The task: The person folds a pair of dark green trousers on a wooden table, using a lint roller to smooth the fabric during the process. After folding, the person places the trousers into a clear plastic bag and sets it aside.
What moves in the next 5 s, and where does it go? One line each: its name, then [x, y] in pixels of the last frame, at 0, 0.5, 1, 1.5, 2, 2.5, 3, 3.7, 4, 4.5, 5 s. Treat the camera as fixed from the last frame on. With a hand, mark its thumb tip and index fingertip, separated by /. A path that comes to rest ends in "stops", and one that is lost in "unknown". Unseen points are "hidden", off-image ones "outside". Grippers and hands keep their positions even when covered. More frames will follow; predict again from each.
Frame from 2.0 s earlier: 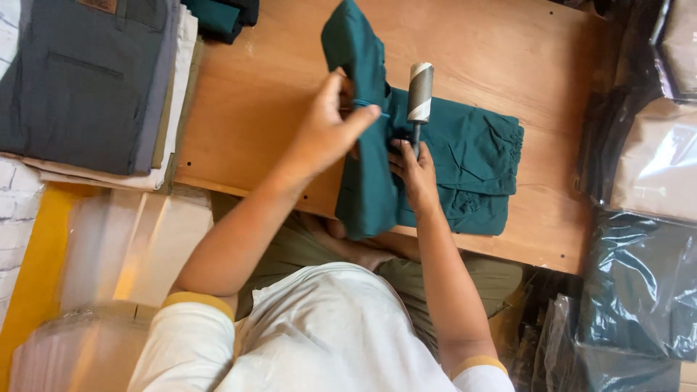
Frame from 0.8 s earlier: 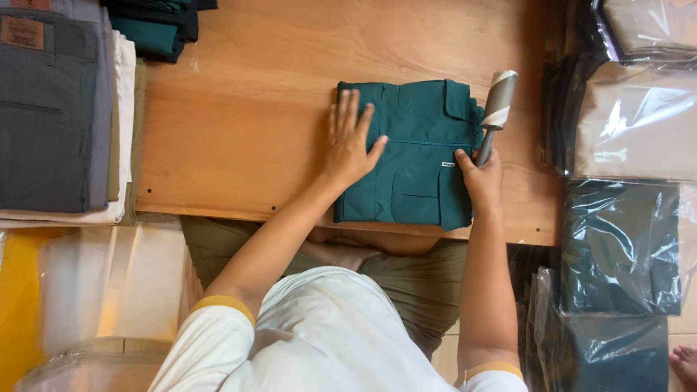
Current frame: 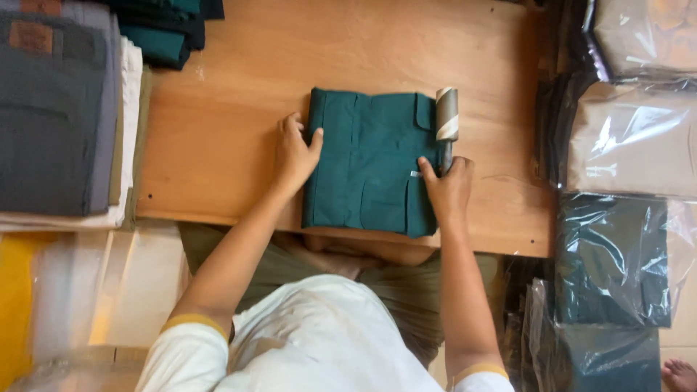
lint roller: [446, 130] [435, 130] [450, 131] [462, 130] [431, 164] [391, 197] [395, 113] [473, 120] [463, 117] [460, 117] [462, 93]
left hand: [318, 130]/[298, 116] [349, 111]/[338, 97] [363, 112]/[347, 80] [364, 175]/[342, 139] [350, 175]/[336, 144] [341, 207]/[317, 173] [340, 206]/[317, 172] [327, 174]/[304, 151] [326, 112]/[312, 90] [337, 106]/[328, 102] [368, 103]/[362, 104]
right hand: [423, 164]/[448, 171] [418, 167]/[437, 175] [432, 162]/[448, 178] [454, 155]/[464, 158] [432, 198]/[438, 193] [402, 223]/[412, 223] [399, 140]/[409, 135] [458, 145]/[465, 165] [442, 143]/[454, 159] [439, 148]/[449, 159] [434, 122]/[445, 134]

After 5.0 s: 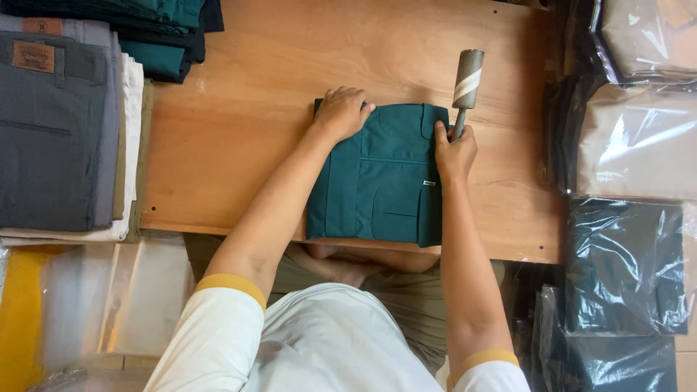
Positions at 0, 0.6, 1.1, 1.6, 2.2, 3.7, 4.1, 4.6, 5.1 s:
dark green trousers: [378, 172] [378, 172] [378, 163] [364, 156] [364, 156] [365, 161] stops
lint roller: [466, 94] [468, 96] [466, 134] [342, 177] [337, 181] [451, 208] [447, 208] [451, 207] [456, 198]
left hand: [369, 106]/[363, 107] [342, 136]/[318, 108] [324, 139]/[313, 133] [327, 210]/[298, 182] [329, 211]/[300, 185] [415, 107]/[412, 94] [430, 99]/[416, 102] [426, 108]/[426, 101] [326, 121]/[307, 102]
right hand: [438, 124]/[449, 136] [439, 125]/[455, 138] [430, 164]/[448, 178] [362, 202]/[364, 195] [356, 205]/[361, 204] [418, 228]/[430, 241] [418, 230]/[429, 242] [422, 230]/[432, 239] [428, 221]/[434, 231]

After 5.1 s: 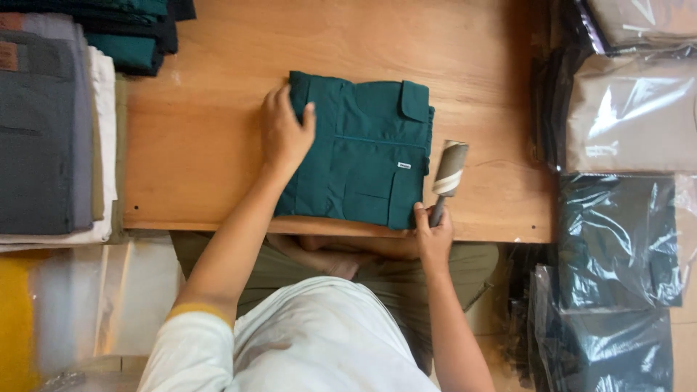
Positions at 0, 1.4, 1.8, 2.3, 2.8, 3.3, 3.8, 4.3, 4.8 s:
dark green trousers: [355, 150] [350, 146] [350, 146] [350, 147] [355, 146] [348, 142] [353, 136] stops
lint roller: [446, 181] [358, 112] [391, 119] [452, 156] [461, 174] [466, 83] [440, 95] [330, 202] [388, 180]
left hand: [310, 107]/[289, 88] [300, 152]/[285, 126] [298, 152]/[284, 126] [296, 148]/[283, 125] [316, 95]/[300, 90] [288, 157]/[276, 160] [285, 80]/[281, 79] [319, 105]/[321, 81] [318, 106]/[320, 81]
right hand: [420, 205]/[425, 216] [362, 148]/[366, 142] [394, 154]/[399, 142] [439, 184]/[442, 194] [415, 189]/[430, 200] [428, 119]/[442, 117] [411, 133]/[424, 138] [354, 216]/[349, 207] [398, 209]/[400, 204]

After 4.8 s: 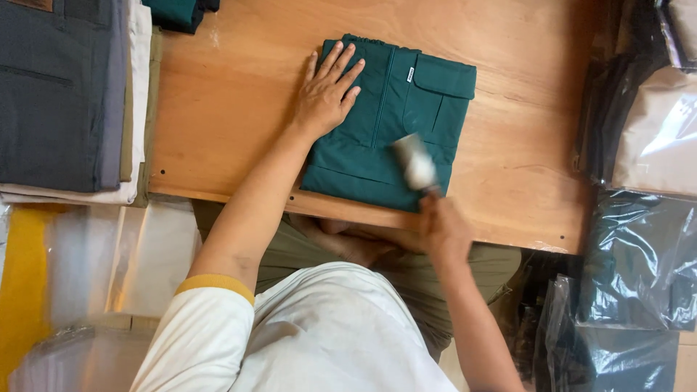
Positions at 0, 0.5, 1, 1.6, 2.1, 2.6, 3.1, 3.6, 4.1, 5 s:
lint roller: [420, 174] [435, 199] [442, 176] [398, 115] [337, 132] [393, 101] [399, 184] [438, 160] [506, 140] [558, 141]
left hand: [359, 87]/[365, 61] [322, 163]/[303, 159] [320, 166]/[304, 165] [336, 176]/[318, 146] [346, 181]/[313, 147] [345, 181]/[311, 147] [344, 181]/[311, 147] [345, 181]/[312, 148] [344, 183]/[313, 149] [333, 138]/[304, 127]
right hand: [428, 206]/[430, 200] [422, 235]/[430, 224] [438, 210]/[439, 205] [413, 152]/[418, 138] [368, 148]/[367, 139] [424, 133]/[421, 122] [430, 189]/[424, 182] [462, 187]/[458, 173] [504, 175]/[510, 165] [430, 162]/[445, 162]

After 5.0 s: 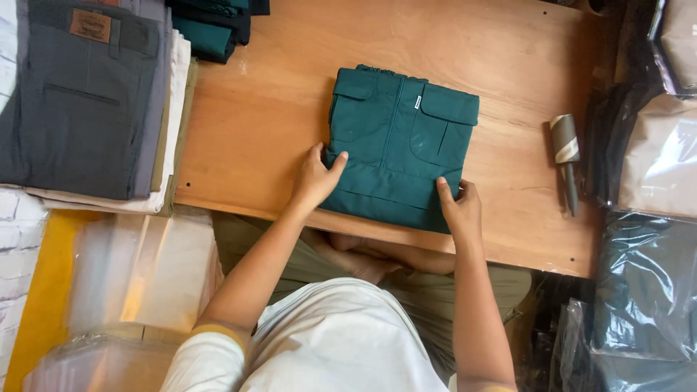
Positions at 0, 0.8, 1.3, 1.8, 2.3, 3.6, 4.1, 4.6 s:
dark green trousers: [399, 148] [387, 138] [387, 138] [355, 156] [339, 178] [373, 132] stops
left hand: [347, 156]/[320, 146] [333, 140]/[317, 135] [320, 138]/[310, 135] [324, 194]/[318, 183] [291, 201]/[282, 178] [324, 160]/[303, 153] [346, 187]/[330, 152] [311, 203]/[293, 174]
right hand: [439, 181]/[454, 181] [433, 175]/[445, 167] [432, 176]/[444, 166] [372, 212]/[379, 191] [441, 138]/[395, 154] [425, 170]/[442, 166] [360, 192]/[376, 157] [362, 189]/[376, 155]

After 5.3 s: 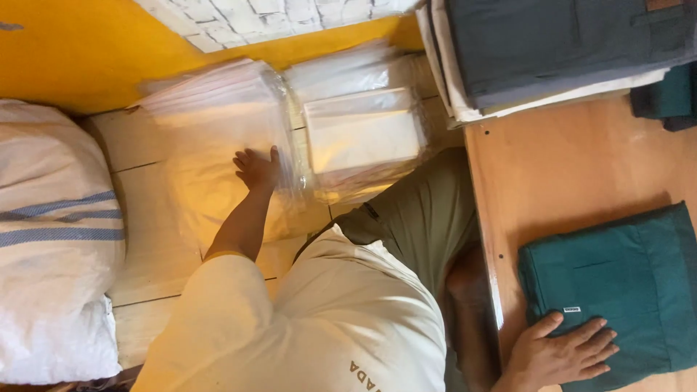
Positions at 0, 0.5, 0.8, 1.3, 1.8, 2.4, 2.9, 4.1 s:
clear plastic bag: [223, 158] [226, 157] [224, 152] [345, 125] outside [681, 302] [662, 319] outside
left hand: [273, 148]/[244, 150] [260, 147]/[260, 152] [260, 131]/[251, 139] [358, 90]/[363, 74] outside [600, 318]/[585, 302] [613, 213]/[571, 218] outside
right hand: [560, 314]/[604, 322] [561, 313]/[605, 324] [561, 316]/[604, 324] [554, 322]/[604, 333] [547, 317]/[595, 325] outside [593, 376]/[590, 382] outside

